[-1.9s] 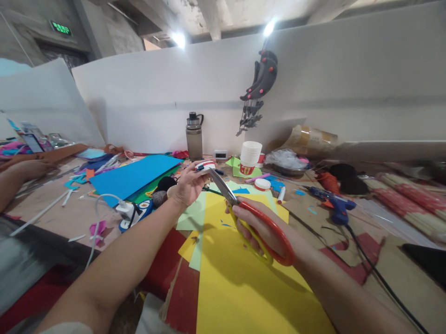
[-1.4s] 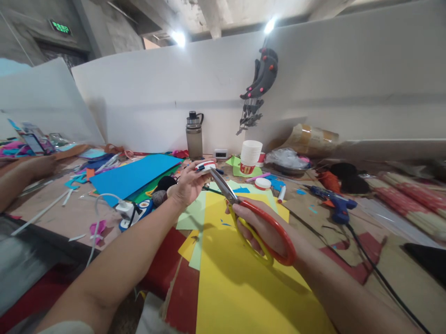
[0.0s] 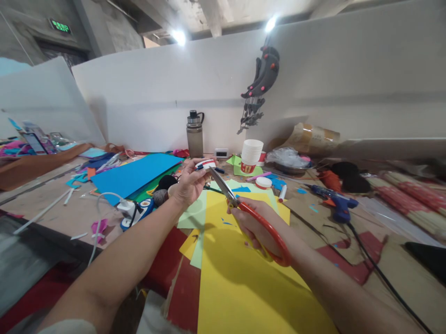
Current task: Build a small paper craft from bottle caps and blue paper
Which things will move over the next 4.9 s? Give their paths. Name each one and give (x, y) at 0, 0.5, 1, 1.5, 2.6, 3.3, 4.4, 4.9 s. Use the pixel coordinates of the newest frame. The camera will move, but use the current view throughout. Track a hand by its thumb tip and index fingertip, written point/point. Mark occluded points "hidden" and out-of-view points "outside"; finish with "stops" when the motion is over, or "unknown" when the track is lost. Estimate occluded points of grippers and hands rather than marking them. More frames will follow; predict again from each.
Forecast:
red and yellow handled scissors: (240, 205) (237, 206) (238, 205) (239, 205) (239, 205) (244, 197) (248, 190) (249, 190)
red and white cap with blue paper: (206, 165) (202, 162) (203, 163) (204, 165) (205, 165) (203, 166) (206, 171) (206, 174)
right hand: (230, 208)/(232, 216) (226, 214)/(231, 216) (231, 207)/(231, 215) (231, 206)/(233, 214) (228, 209)/(230, 215) (241, 203)/(238, 194) (260, 197)/(247, 182) (264, 196)/(249, 182)

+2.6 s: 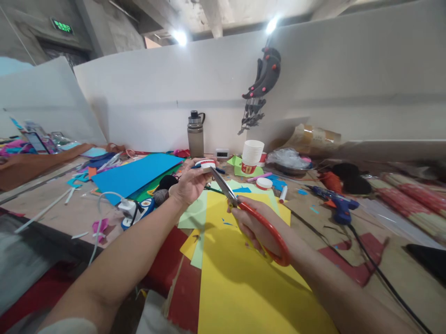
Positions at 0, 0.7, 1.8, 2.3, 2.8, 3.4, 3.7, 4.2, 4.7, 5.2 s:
red and yellow handled scissors: (240, 205) (245, 197) (248, 190) (250, 190) (250, 190) (249, 190) (250, 191) (246, 192) stops
red and white cap with blue paper: (206, 165) (204, 167) (207, 171) (207, 174) stops
right hand: (228, 209)/(231, 215) (242, 203)/(239, 194) (261, 198)/(248, 183) (264, 197)/(250, 182) (261, 196)/(250, 183) (262, 198)/(249, 183) (263, 198)/(250, 183) (257, 201)/(247, 187) (254, 202)/(243, 189) (261, 200)/(247, 185)

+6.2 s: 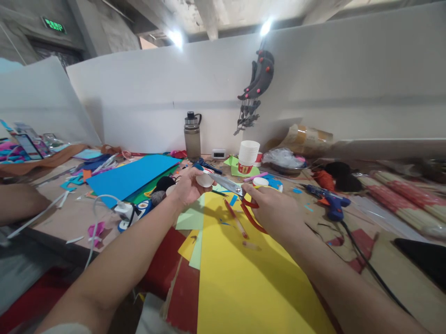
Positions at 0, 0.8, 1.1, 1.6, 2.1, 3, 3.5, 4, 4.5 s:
red and yellow handled scissors: (242, 193) (252, 188) (261, 183) (262, 182) (261, 184) (268, 185) (264, 186) (251, 191) (258, 188)
red and white cap with blue paper: (205, 179) (212, 174) (227, 187) (219, 180) (225, 182) (236, 183) (228, 183) (212, 169) (220, 175)
left hand: (203, 173)/(206, 174) (215, 176)/(217, 170) (231, 199)/(237, 186) (225, 190)/(227, 179) (218, 176)/(226, 174) (236, 194)/(234, 171) (235, 190)/(232, 173) (208, 172)/(214, 163) (214, 177)/(219, 172)
right hand: (259, 201)/(243, 188) (239, 195)/(240, 182) (240, 192)/(249, 178) (242, 192)/(247, 179) (241, 191)/(252, 173) (245, 187)/(255, 182) (245, 186)/(252, 183) (239, 195)/(240, 184) (236, 195)/(245, 185)

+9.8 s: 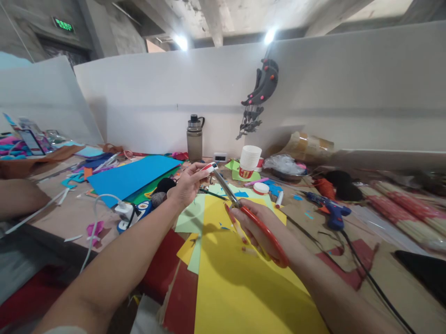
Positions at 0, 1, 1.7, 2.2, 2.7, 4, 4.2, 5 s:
red and yellow handled scissors: (240, 206) (240, 207) (238, 208) (238, 208) (238, 209) (237, 208) (241, 206) (259, 183)
red and white cap with blue paper: (210, 168) (209, 168) (208, 166) (210, 167) (210, 167) (207, 166) (208, 166) (222, 180)
left hand: (210, 171)/(207, 168) (211, 171)/(209, 169) (208, 169)/(207, 166) (211, 170)/(209, 165) (211, 170)/(209, 166) (207, 167)/(206, 164) (209, 168)/(206, 160) (222, 176)/(220, 179)
right hand: (230, 207)/(237, 219) (230, 207)/(234, 218) (227, 214)/(228, 215) (226, 210)/(229, 216) (227, 212)/(228, 214) (227, 215)/(225, 212) (231, 207)/(230, 212) (247, 194)/(252, 178)

